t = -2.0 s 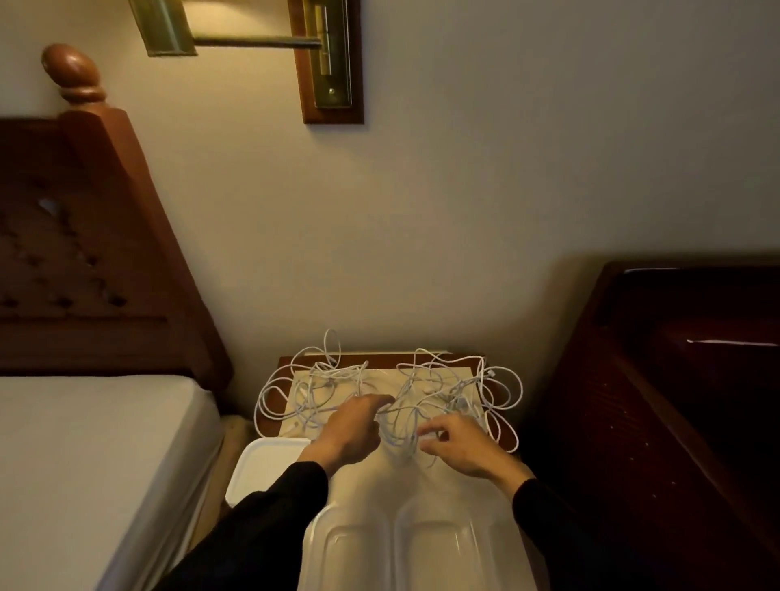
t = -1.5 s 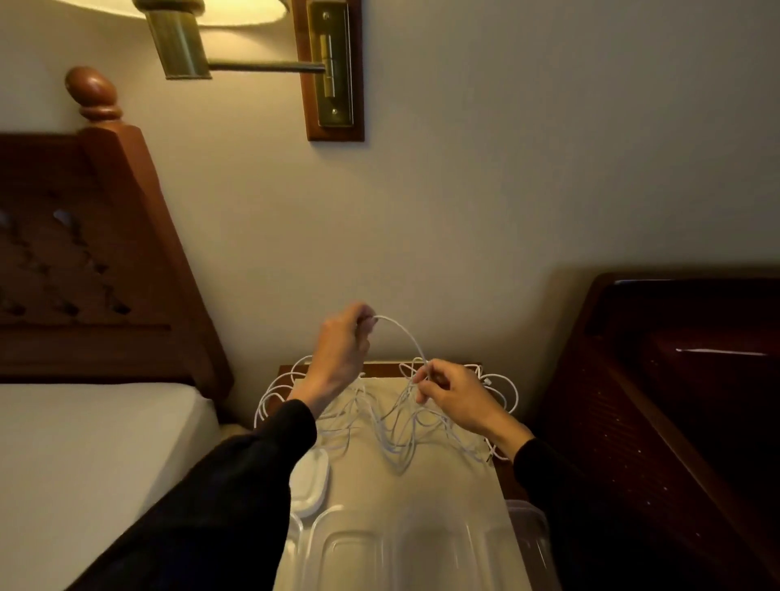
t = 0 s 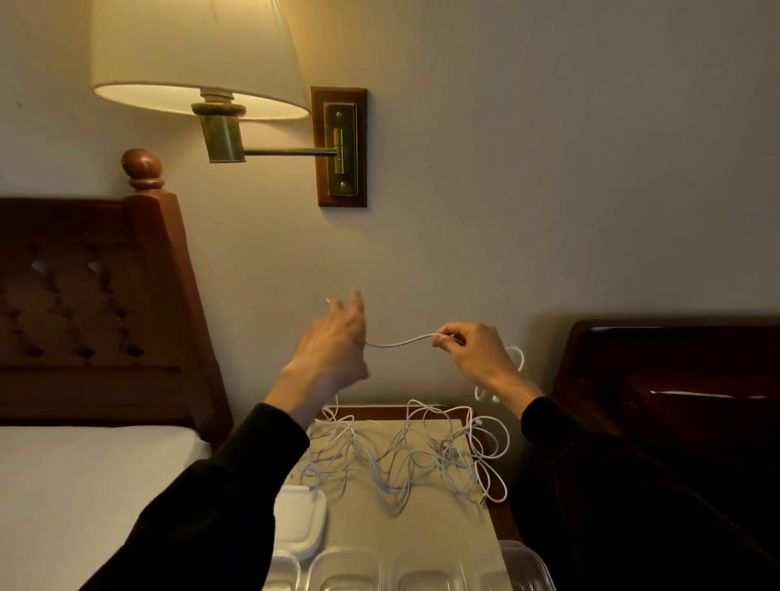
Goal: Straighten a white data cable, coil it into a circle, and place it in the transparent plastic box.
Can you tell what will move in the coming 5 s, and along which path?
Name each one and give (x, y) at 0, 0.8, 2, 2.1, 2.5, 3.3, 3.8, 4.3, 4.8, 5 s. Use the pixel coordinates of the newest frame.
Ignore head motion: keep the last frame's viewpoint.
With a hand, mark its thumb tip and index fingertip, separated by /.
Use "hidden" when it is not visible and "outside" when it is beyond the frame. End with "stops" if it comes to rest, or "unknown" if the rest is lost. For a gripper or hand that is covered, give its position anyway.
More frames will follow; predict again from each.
white data cable: (400, 344) (416, 332) (419, 268) (423, 269) (424, 268) (387, 187) (377, 224) (402, 254) (397, 251) (416, 284)
left hand: (368, 366)/(355, 287) (344, 369)/(341, 342) (332, 242)/(332, 236) (340, 247)/(334, 247) (405, 263)/(398, 284) (375, 211)/(386, 228) (340, 172)/(354, 178) (394, 250)/(400, 263) (311, 255)/(325, 237) (382, 303)/(395, 234)
right hand: (434, 335)/(432, 341) (477, 318)/(476, 343) (512, 282)/(519, 316) (519, 280)/(528, 314) (443, 276)/(441, 232) (404, 271)/(410, 247) (390, 269)/(381, 289) (409, 239)/(408, 266) (476, 276)/(470, 296) (450, 254)/(443, 272)

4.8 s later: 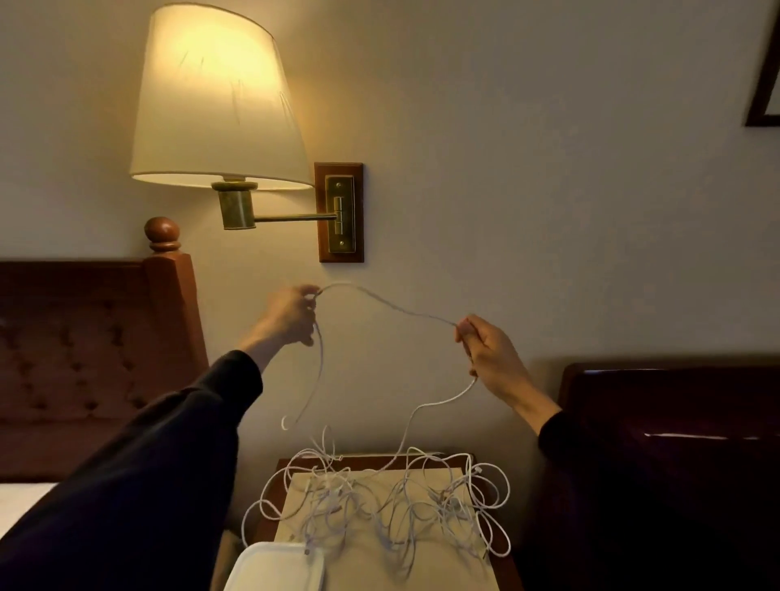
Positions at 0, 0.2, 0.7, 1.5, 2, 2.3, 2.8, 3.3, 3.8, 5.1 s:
white data cable: (390, 305) (408, 336) (402, 348) (374, 341) (399, 339) (406, 324) (378, 293) (377, 350) (370, 352) (434, 369)
left hand: (312, 310)/(325, 294) (377, 354)/(388, 291) (342, 440)/(347, 355) (313, 375)/(309, 358) (302, 364)/(307, 328) (390, 337)/(400, 349) (326, 284)/(336, 296) (329, 390)/(338, 401) (304, 346)/(307, 355) (416, 328)/(407, 350)
right hand: (462, 327)/(458, 345) (438, 308)/(432, 324) (438, 327)/(436, 345) (436, 335)/(429, 356) (457, 304)/(449, 320) (428, 326)/(419, 341) (416, 398)/(402, 404) (455, 334)/(455, 348) (462, 350)/(457, 371) (451, 344)/(439, 360)

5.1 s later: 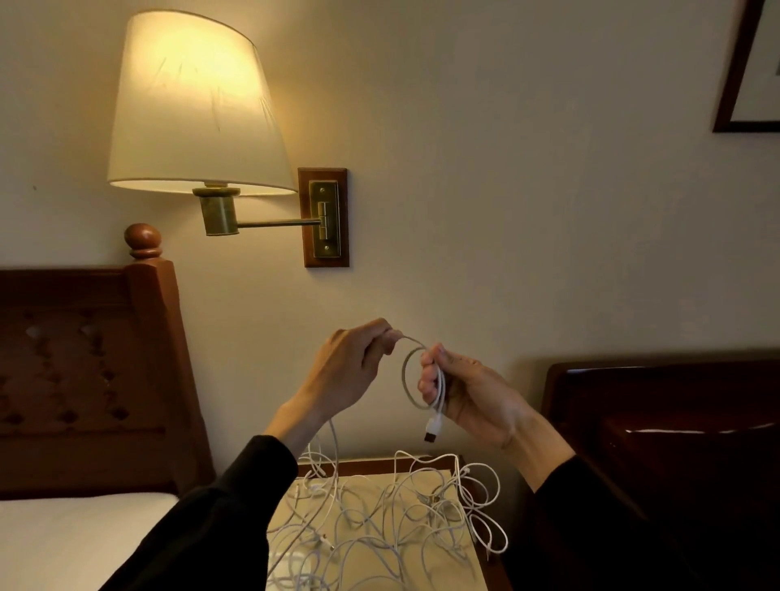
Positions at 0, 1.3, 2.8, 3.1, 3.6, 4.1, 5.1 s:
white data cable: (417, 372) (413, 370) (419, 371) (439, 335) (451, 329) (417, 362) (437, 338)
left hand: (399, 331)/(390, 353) (404, 335)/(399, 347) (394, 314)/(384, 345) (386, 351)/(385, 378) (426, 413)/(402, 435) (394, 328)/(388, 349) (419, 388)/(399, 411)
right hand: (433, 346)/(421, 362) (420, 342)/(407, 372) (424, 345)/(414, 370) (467, 300)/(462, 316) (448, 293)/(437, 311) (415, 335)/(403, 364) (428, 312)/(421, 331)

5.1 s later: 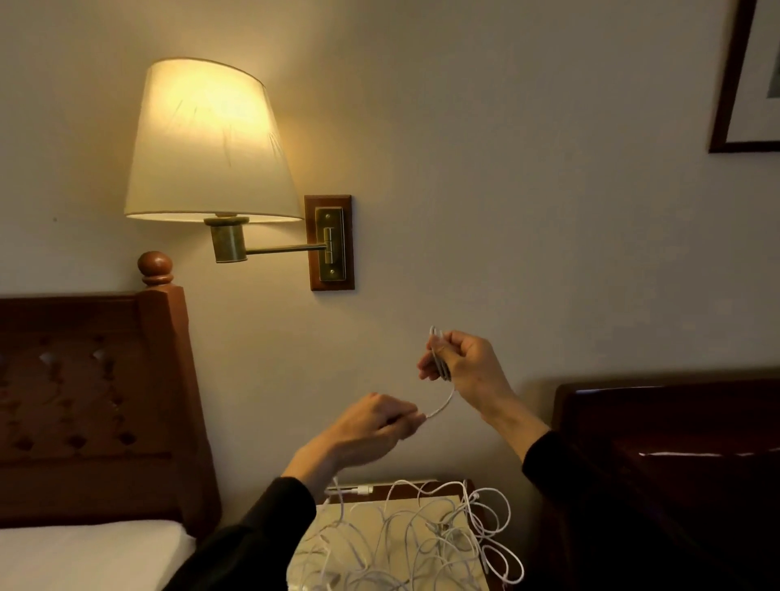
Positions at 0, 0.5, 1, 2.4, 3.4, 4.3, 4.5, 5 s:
white data cable: (441, 362) (420, 388) (424, 355) (446, 366) (411, 388) (403, 372) stops
left hand: (424, 412)/(404, 437) (399, 357)/(387, 371) (381, 383)/(385, 408) (405, 437)/(392, 462) (372, 372)/(383, 358) (400, 361)/(410, 365) (384, 365)/(385, 389) (374, 386)/(391, 364)
right hand: (432, 336)/(425, 355) (412, 363)/(401, 391) (442, 315)/(434, 330) (432, 330)/(426, 347) (426, 359)/(423, 378) (422, 338)/(408, 362) (423, 332)/(412, 356) (420, 335)/(426, 355)

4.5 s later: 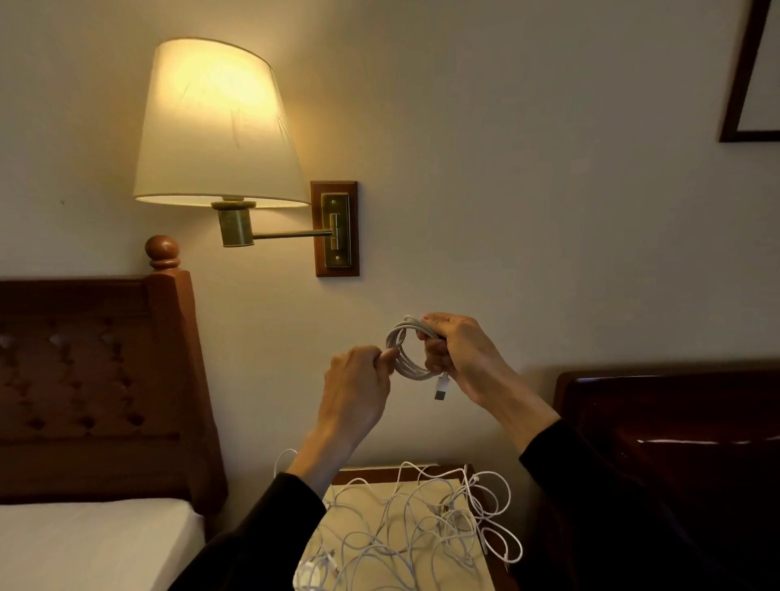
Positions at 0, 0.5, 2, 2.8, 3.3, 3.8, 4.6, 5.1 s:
white data cable: (414, 350) (415, 352) (397, 360) (404, 357) (391, 358) (387, 376) (387, 379) (405, 381)
left hand: (391, 348)/(391, 371) (381, 368)/(398, 347) (380, 329)/(400, 339) (378, 321)/(393, 359) (367, 318)/(379, 359) (366, 334)/(380, 370) (371, 347)/(385, 375) (395, 397)/(397, 418)
right hand: (429, 316)/(419, 339) (427, 318)/(433, 337) (409, 350)/(412, 350) (401, 347)/(422, 333) (412, 376)/(414, 345) (418, 399)/(407, 373) (410, 380)/(391, 384) (429, 373)/(417, 377)

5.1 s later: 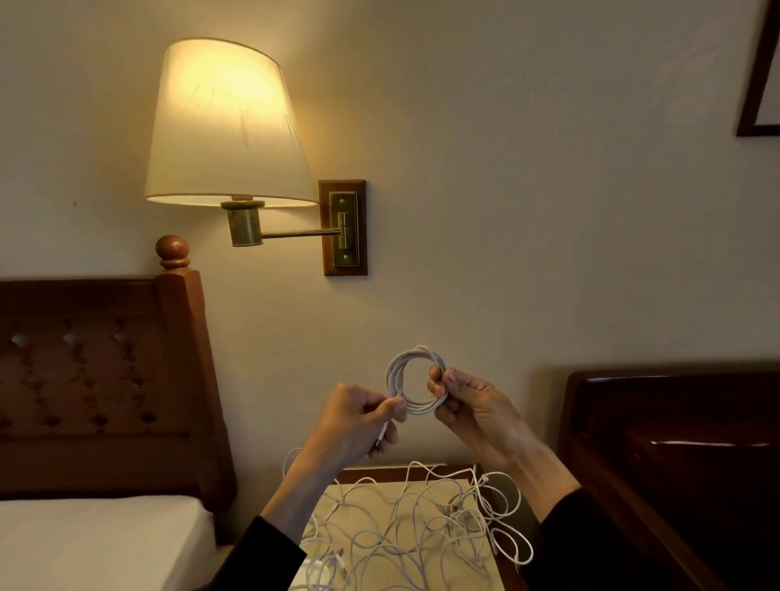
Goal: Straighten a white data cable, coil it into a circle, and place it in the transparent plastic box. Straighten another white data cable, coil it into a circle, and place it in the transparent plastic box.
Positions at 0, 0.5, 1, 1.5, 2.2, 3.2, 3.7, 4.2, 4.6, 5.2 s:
white data cable: (417, 381) (421, 408) (477, 533) outside outside outside stops
white data cable: hidden hidden hidden (397, 565) (397, 565) (397, 565) (421, 403) (395, 372) (399, 394) (396, 339)
left hand: (405, 397)/(407, 418) (405, 424)/(412, 405) (448, 520)/(452, 531) outside outside (381, 560)/(390, 524) (403, 377)/(408, 384) (334, 400)/(345, 393) (389, 378)/(389, 334) (341, 311)/(350, 314)
right hand: (439, 373)/(427, 377) (443, 391)/(430, 400) (483, 516)/(475, 506) outside outside (414, 576)/(413, 564) (414, 437)/(412, 442) (434, 358)/(429, 373) (424, 352)/(415, 373) (470, 381)/(470, 407)

